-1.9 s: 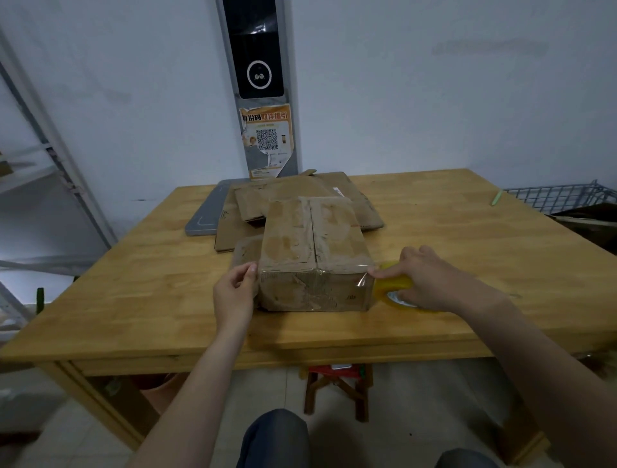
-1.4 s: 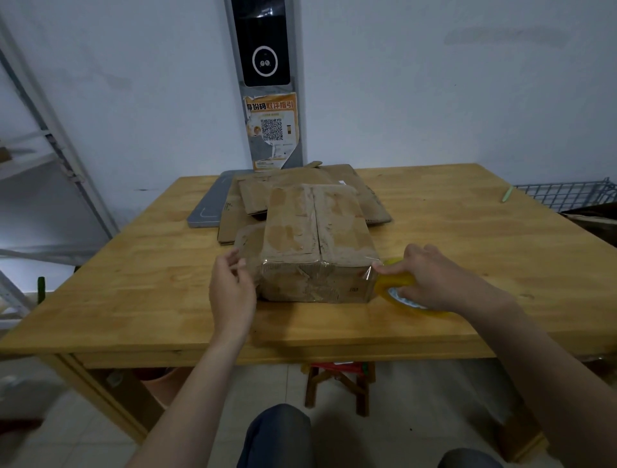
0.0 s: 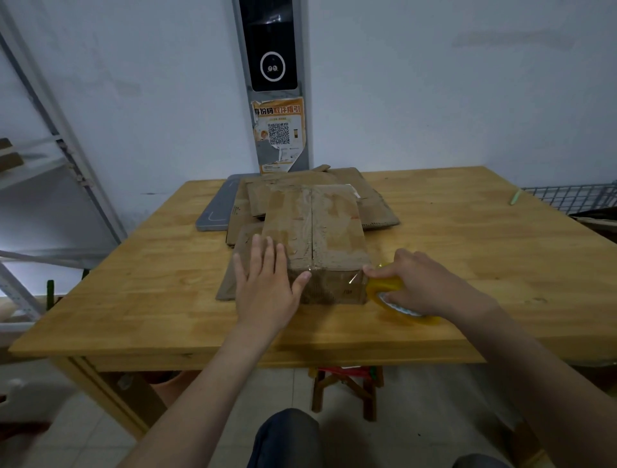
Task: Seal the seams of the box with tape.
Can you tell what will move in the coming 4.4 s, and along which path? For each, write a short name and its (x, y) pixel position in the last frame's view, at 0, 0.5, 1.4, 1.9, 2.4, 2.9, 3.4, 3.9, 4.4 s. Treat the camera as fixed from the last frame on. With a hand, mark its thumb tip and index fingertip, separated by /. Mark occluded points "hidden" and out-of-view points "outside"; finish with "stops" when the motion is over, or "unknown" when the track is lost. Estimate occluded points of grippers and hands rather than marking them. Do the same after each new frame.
brown cardboard box: (313, 243) (320, 241) (317, 241) (314, 241) (313, 241) (313, 242) (313, 242) (311, 242) (283, 241)
roll of yellowish packing tape: (402, 294) (404, 279) (411, 273) (406, 282) (406, 284) (411, 287) (406, 289) (404, 291) (350, 304)
left hand: (307, 268)/(279, 242) (369, 285)/(367, 247) (375, 279)/(367, 260) (370, 266)/(350, 258) (358, 277)/(347, 256) (310, 272)/(322, 255) (261, 275)/(279, 259) (257, 282)/(275, 258) (302, 275)/(315, 262)
right hand: (379, 291)/(358, 262) (385, 290)/(374, 251) (392, 281)/(380, 227) (388, 280)/(360, 253) (389, 276)/(358, 252) (395, 273)/(360, 250) (389, 278)/(357, 250) (384, 282)/(357, 250) (335, 310)/(305, 277)

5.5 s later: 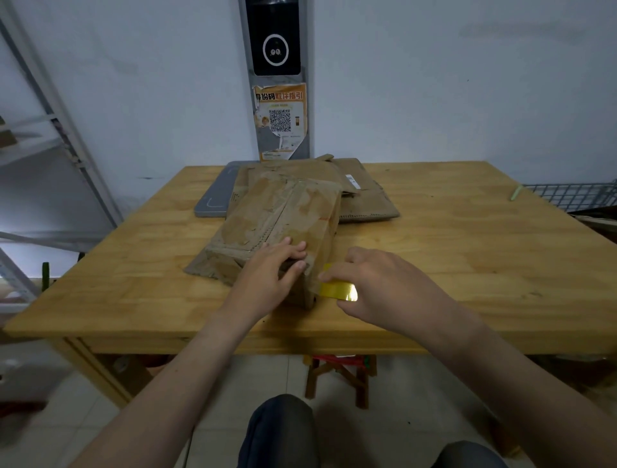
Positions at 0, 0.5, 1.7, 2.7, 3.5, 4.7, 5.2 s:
brown cardboard box: (280, 236) (279, 235) (274, 236) (266, 228) (267, 227) (263, 219) (287, 211)
roll of yellowish packing tape: (347, 286) (348, 277) (348, 286) (319, 293) stops
small white oval box cutter: (421, 284) (421, 284) (421, 284) (421, 284) (394, 297) (300, 183) (324, 185)
left hand: (301, 262)/(305, 254) (310, 266)/(306, 250) (319, 273)/(304, 257) (290, 267)/(283, 252) (288, 267)/(280, 255) (295, 265)/(225, 222) (282, 267)/(233, 206)
right hand: (336, 297)/(314, 270) (336, 289)/(321, 268) (332, 308)/(330, 256) (426, 284)/(402, 277) (388, 297)/(401, 296) (300, 187)/(302, 186) (323, 190)/(325, 184)

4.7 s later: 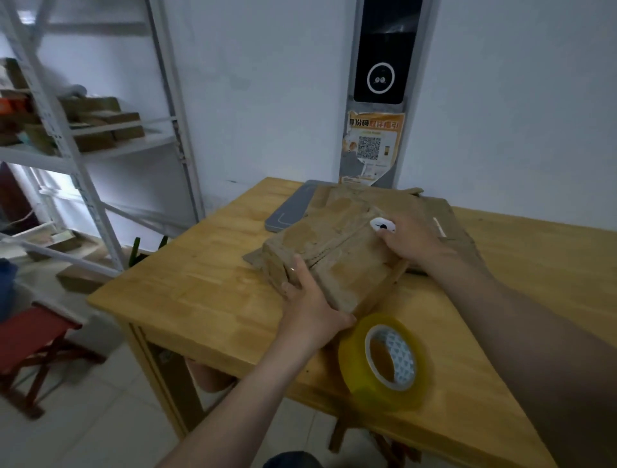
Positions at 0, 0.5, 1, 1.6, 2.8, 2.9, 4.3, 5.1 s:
brown cardboard box: (333, 256) (356, 255) (438, 300) (448, 294) (438, 286) stops
roll of yellowish packing tape: (382, 361) (382, 361) (343, 385) (344, 395) (395, 377) (398, 378) (408, 385) (402, 455)
small white oval box cutter: (383, 225) (412, 237) (507, 338) (362, 321) (343, 317) (346, 316) hidden (391, 325)
left hand: (357, 317)/(292, 251) (342, 318)/(305, 240) (370, 332)/(363, 253) (339, 339)/(329, 341) (378, 348)/(378, 352) (379, 346)/(382, 352) (384, 344)/(382, 338) (395, 389)/(395, 403)
right hand: (379, 227)/(381, 225) (407, 238)/(411, 231) (518, 339)/(494, 339) (359, 311)/(369, 311) (354, 311)/(367, 312) (355, 309)/(368, 309) (375, 322)/(384, 324) (391, 329)/(403, 321)

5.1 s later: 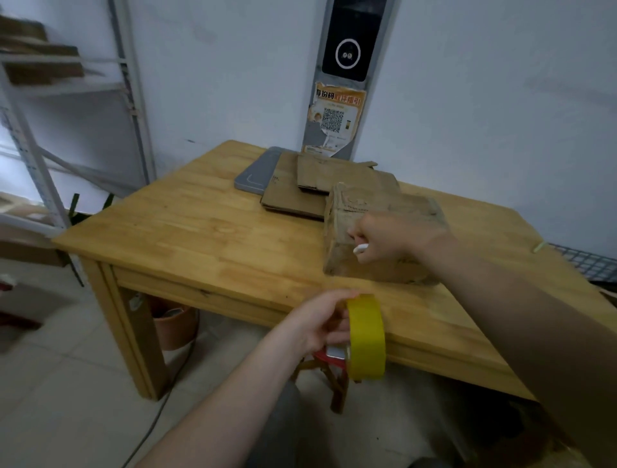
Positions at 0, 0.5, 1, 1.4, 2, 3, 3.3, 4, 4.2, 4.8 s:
roll of yellowish packing tape: (364, 337) (298, 274) (296, 248) (313, 237) (312, 236) (318, 238) (314, 238) (315, 239) (311, 238) (298, 238)
small white oval box cutter: (361, 249) (360, 249) (363, 271) (374, 294) (387, 304) stops
left hand: (361, 294)/(360, 304) (291, 240)/(291, 239) (312, 211)/(293, 212) (346, 218)/(321, 207) (340, 217)/(321, 209) (348, 247)/(326, 217) (342, 246)/(326, 216) (352, 231)/(329, 213) (342, 225)/(326, 213) (311, 217)/(300, 209)
right hand: (358, 256)/(368, 249) (358, 256)/(372, 252) (363, 273)/(361, 274) (377, 292)/(371, 287) (352, 223)/(345, 226) (341, 230)/(347, 228) (340, 254)/(346, 226) (347, 235)/(348, 229) (348, 233)/(350, 233) (339, 250)/(332, 220)

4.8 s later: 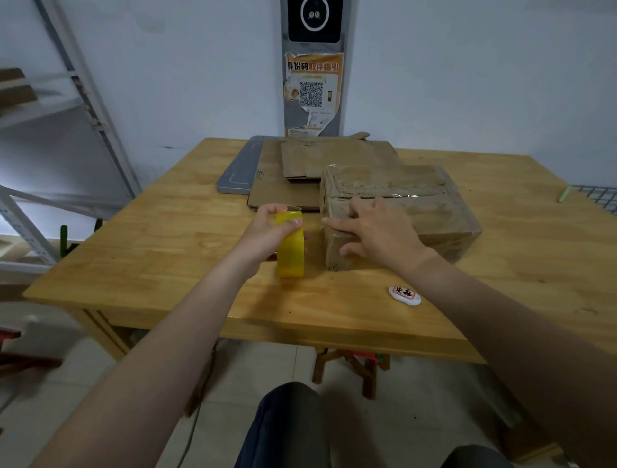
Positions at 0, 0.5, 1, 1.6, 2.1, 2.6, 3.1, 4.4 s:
roll of yellowish packing tape: (290, 244) (293, 254) (357, 281) (411, 287) (398, 295) (405, 295) (411, 298) (393, 291)
left hand: (300, 218)/(286, 210) (300, 232)/(291, 220) (371, 251)/(372, 231) (425, 253)/(425, 235) (394, 236)/(401, 237) (402, 244)/(405, 242) (403, 248)/(415, 245) (404, 254)/(398, 251)
right hand: (339, 250)/(325, 215) (345, 240)/(337, 222) (368, 234)/(364, 228) (431, 236)/(426, 238) (412, 257)/(396, 249) (416, 259)/(436, 177) (424, 245)/(439, 182) (403, 261)/(404, 261)

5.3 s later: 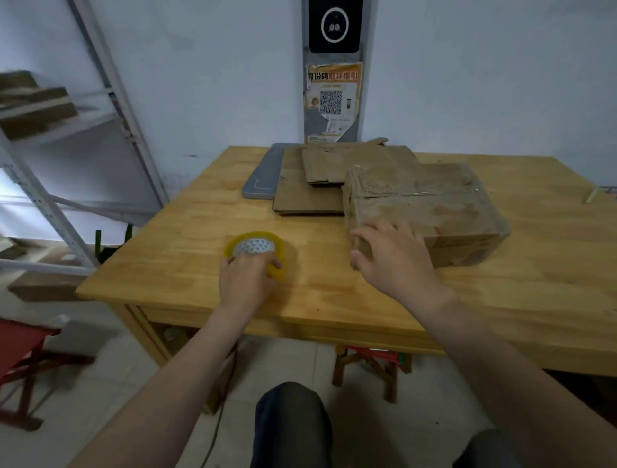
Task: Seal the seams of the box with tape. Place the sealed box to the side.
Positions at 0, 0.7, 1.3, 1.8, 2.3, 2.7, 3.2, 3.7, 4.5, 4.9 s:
brown cardboard box: (424, 214) (424, 217) (435, 178) (448, 140) (421, 202) (419, 204) (417, 195) (419, 195) (420, 210) (435, 215)
left hand: (270, 276)/(279, 264) (380, 263)/(350, 231) (386, 209)/(368, 156) (392, 139)/(372, 103) (387, 167)/(356, 148) (345, 206)/(341, 195) (376, 198)/(348, 206) (355, 158)/(362, 175) (357, 199)/(353, 201) (388, 194)/(360, 189)
right hand: (352, 252)/(352, 230) (501, 245)/(507, 204) (501, 203)/(559, 126) (522, 144)/(590, 70) (478, 189)/(517, 145) (489, 220)/(512, 203) (460, 208)/(491, 211) (499, 166)/(476, 180) (530, 185)/(504, 192) (495, 210)/(518, 191)

